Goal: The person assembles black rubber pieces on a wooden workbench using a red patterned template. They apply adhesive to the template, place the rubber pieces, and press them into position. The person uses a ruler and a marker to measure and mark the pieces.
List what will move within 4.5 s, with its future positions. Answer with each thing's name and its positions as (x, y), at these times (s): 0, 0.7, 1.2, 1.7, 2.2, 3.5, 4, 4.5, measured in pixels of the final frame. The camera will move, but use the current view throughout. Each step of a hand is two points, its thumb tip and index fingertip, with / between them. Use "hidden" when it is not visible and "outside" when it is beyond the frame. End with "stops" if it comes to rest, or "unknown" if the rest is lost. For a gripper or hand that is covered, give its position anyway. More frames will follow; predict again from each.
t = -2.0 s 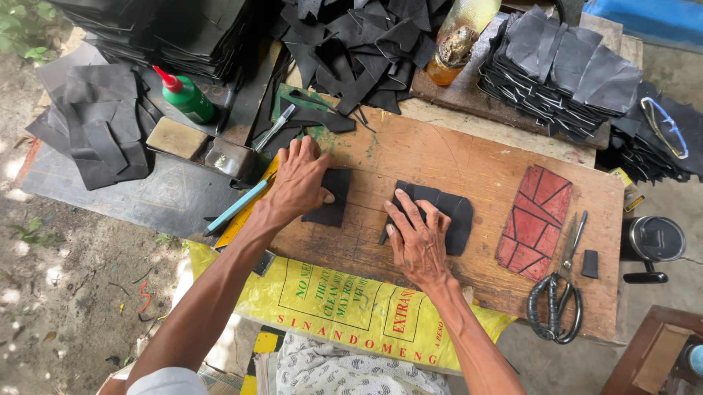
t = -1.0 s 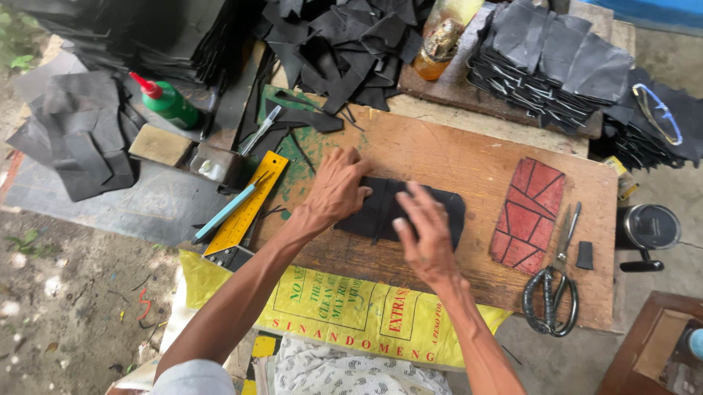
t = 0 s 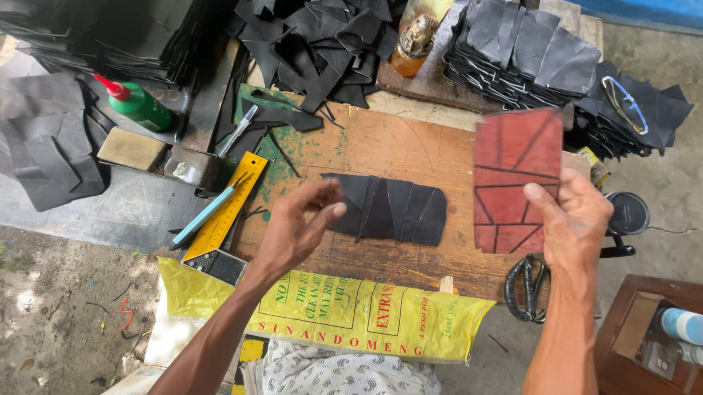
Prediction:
red patterned template: (517, 181) (378, 212) (385, 216) (384, 211) (386, 211) (379, 214) (380, 213) (380, 207)
left hand: (341, 212)/(340, 187) (338, 212)/(338, 196) (348, 213)/(345, 203) (307, 189)/(305, 176) (326, 204)/(330, 172) (320, 212)/(317, 176) (316, 210)/(311, 174) (320, 206)/(316, 168)
right hand: (524, 194)/(538, 172) (456, 228)/(455, 216) (443, 231)/(446, 220) (439, 227)/(445, 216) (449, 224)/(448, 214) (441, 232)/(441, 216) (444, 230)/(443, 215) (443, 223)/(442, 208)

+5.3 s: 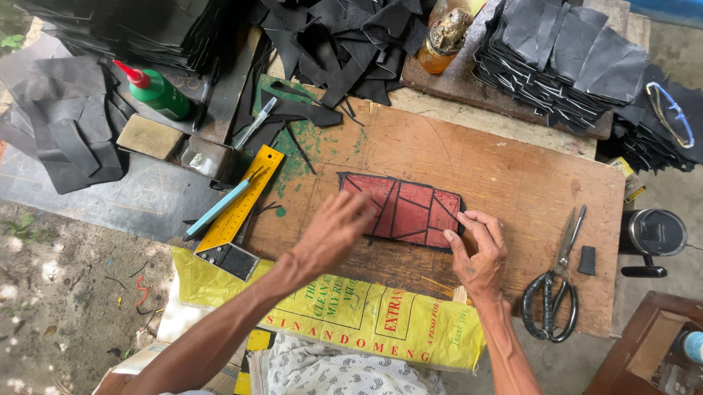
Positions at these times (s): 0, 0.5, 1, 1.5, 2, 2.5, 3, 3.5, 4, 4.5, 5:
left hand: (352, 221)/(371, 206) (365, 249)/(382, 213) (358, 218)/(367, 202) (361, 203)/(385, 176) (361, 208)/(384, 177) (362, 203)/(371, 185) (337, 210)/(332, 176) (335, 211)/(335, 177) (318, 192)/(325, 167) (338, 212)/(346, 188) (334, 211)/(347, 183)
right hand: (449, 232)/(461, 216) (418, 232)/(413, 206) (394, 233)/(397, 205) (404, 229)/(400, 207) (404, 252)/(402, 206) (392, 231)/(398, 208) (388, 224)/(396, 163) (391, 221)/(396, 182) (387, 229)/(380, 194) (386, 223)/(388, 192) (455, 230)/(450, 213)

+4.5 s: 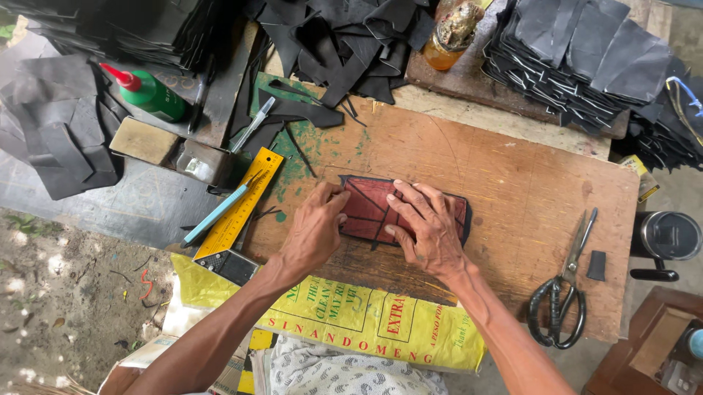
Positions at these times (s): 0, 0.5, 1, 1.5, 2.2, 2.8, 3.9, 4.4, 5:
left hand: (339, 219)/(348, 194) (336, 217)/(349, 189) (327, 213)/(346, 187) (331, 202)/(351, 186) (376, 231)/(390, 208) (400, 249)/(439, 223) (414, 232)/(437, 208) (375, 184)/(383, 166) (334, 208)/(333, 168)
right hand: (389, 230)/(391, 198) (460, 236)/(455, 220) (460, 235)/(457, 219) (460, 237)/(458, 221) (457, 241)/(456, 224) (475, 242)/(484, 216) (434, 230)/(442, 215) (385, 229)/(401, 189) (382, 228)/(386, 186)

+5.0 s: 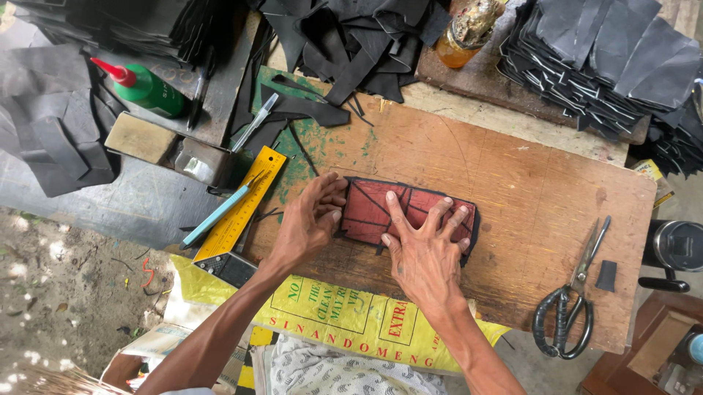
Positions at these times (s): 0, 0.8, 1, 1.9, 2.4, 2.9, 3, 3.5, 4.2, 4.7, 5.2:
clear white marking pen: (255, 122) (255, 122) (255, 122) (255, 122) (255, 122) (252, 113) (234, 121) (365, 114) (475, 253) (478, 254) (484, 257)
left hand: (335, 216)/(335, 174) (312, 208)/(341, 174) (312, 211)/(343, 175) (335, 230)/(339, 172) (336, 229)/(341, 173) (253, 140)/(251, 137) (245, 123)/(241, 116) (371, 123)/(373, 121) (451, 253)/(449, 251) (457, 249)/(454, 248) (457, 252)/(456, 250)
right hand: (385, 238)/(391, 194) (377, 236)/(389, 192) (377, 237)/(389, 192) (369, 234)/(386, 187) (367, 234)/(376, 185) (364, 232)/(375, 185) (364, 232)/(374, 186) (363, 230)/(372, 184) (373, 223)/(370, 185) (365, 225)/(374, 185) (357, 226)/(374, 184)

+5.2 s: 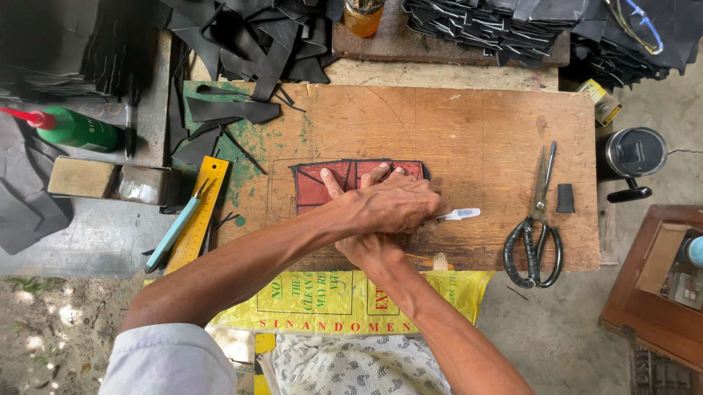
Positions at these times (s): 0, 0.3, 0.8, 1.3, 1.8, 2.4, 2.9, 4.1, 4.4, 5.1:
clear white marking pen: (449, 215) (445, 210) (444, 205) (444, 208) (444, 175) (447, 135) (445, 142) (414, 142) (417, 143) (408, 150)
left hand: (424, 216)/(422, 215) (417, 216)/(426, 213) (414, 213)/(428, 209) (415, 213)/(431, 207) (421, 187)/(428, 188) (429, 154)/(432, 156) (426, 158)/(435, 151) (417, 161)/(418, 151) (420, 160)/(421, 151) (405, 162)/(411, 155)
right hand: (324, 216)/(327, 172) (323, 217)/(327, 171) (326, 213)/(328, 171) (329, 213)/(328, 172) (333, 208)/(327, 170) (329, 210)/(327, 172) (329, 211)/(329, 171) (325, 217)/(339, 181) (325, 218)/(339, 184) (326, 217)/(335, 180)

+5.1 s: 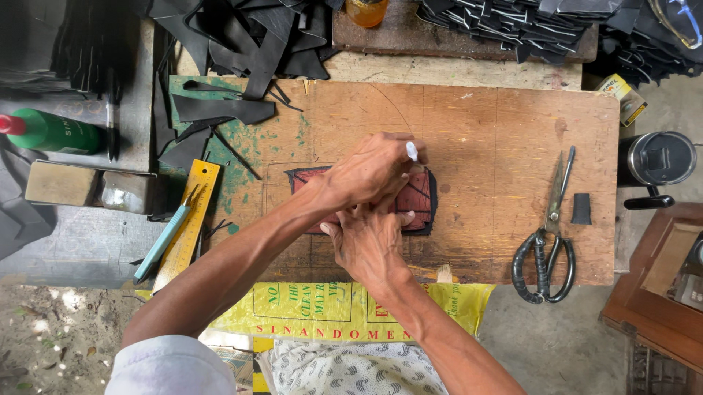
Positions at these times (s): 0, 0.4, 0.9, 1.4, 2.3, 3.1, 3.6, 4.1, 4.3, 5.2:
clear white marking pen: (413, 155) (405, 146) (385, 134) (373, 139) (346, 141) (247, 160) (303, 165) (329, 165) (327, 165) (339, 161)
left hand: (410, 167)/(416, 160) (404, 168)/(411, 158) (387, 160)/(390, 149) (373, 168)/(371, 158) (348, 158)/(354, 154) (275, 165)/(278, 163) (304, 174)/(312, 164) (339, 175)/(335, 163) (341, 174)/(338, 162) (348, 168)/(345, 159)

